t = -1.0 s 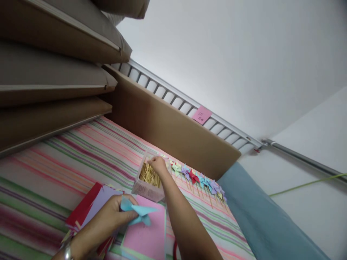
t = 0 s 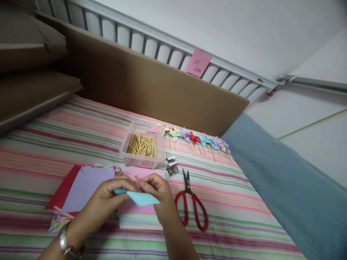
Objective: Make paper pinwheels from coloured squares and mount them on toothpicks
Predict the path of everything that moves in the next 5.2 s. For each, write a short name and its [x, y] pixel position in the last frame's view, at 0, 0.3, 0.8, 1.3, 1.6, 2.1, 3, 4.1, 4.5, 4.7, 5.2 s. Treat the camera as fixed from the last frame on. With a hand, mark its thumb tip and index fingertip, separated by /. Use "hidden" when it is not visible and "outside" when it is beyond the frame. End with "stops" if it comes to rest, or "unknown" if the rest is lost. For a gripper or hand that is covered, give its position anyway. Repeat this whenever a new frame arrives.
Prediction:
light blue paper pinwheel: [138, 197] [135, 197] [132, 195] [130, 195] [130, 194] [131, 193] [132, 193] [136, 194] stops
thin wooden stick: [138, 180] [136, 184] [133, 183] stops
left hand: [135, 192]/[138, 196] [130, 190]/[133, 193] [128, 187]/[130, 189] [127, 187]/[130, 189] [127, 187]/[129, 190] [125, 187]/[125, 189] [127, 188]/[126, 191] [131, 188]/[131, 190] stops
right hand: [141, 185]/[142, 186] [137, 186]/[139, 187] [136, 187]/[138, 188] [134, 187]/[136, 188] [134, 187]/[136, 189] [136, 190]/[130, 185] [137, 188]/[134, 187] stops

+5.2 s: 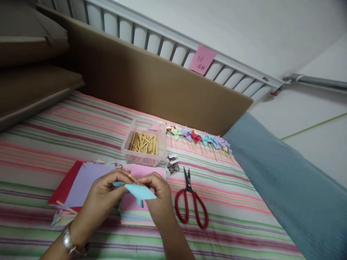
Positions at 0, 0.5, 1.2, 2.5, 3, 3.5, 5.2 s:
light blue paper pinwheel: [137, 191] [137, 189] [132, 182] [114, 168] [185, 136] [130, 159] [128, 159]
thin wooden stick: [134, 180] [132, 179] hidden [128, 186] [181, 155] [146, 178] [145, 175]
left hand: [132, 184]/[132, 186] [131, 183]/[131, 184] [130, 178]/[127, 173] [106, 160]/[108, 161] unknown
right hand: [138, 185]/[136, 186] [142, 189]/[136, 188] [139, 185]/[132, 188] [131, 196]/[131, 199] [179, 161]/[176, 163] [154, 191]/[150, 188] [153, 186]/[151, 185]

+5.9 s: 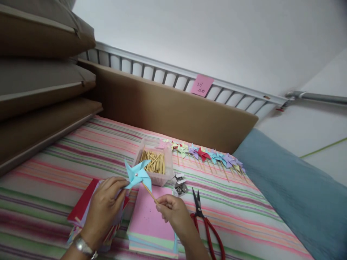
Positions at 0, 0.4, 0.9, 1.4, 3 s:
light blue paper pinwheel: [137, 174] [136, 174] [128, 184] [128, 185] [137, 171]
left hand: [127, 188]/[130, 183] [130, 186]/[128, 180] [120, 177]/[119, 183] [120, 177]/[118, 183] [133, 196]/[138, 192]

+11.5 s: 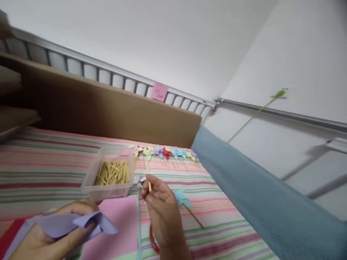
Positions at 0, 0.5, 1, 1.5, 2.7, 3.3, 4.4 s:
lavender paper pinwheel: hidden hidden [106, 232] [110, 228] [109, 217] stops
thin wooden stick: [149, 177] [117, 188] [136, 202] [119, 199] [113, 204] stops
right hand: [146, 195]/[149, 176] [132, 189]/[128, 185] [134, 186]/[130, 181] [118, 203]/[118, 199] [113, 204]/[115, 205] stops

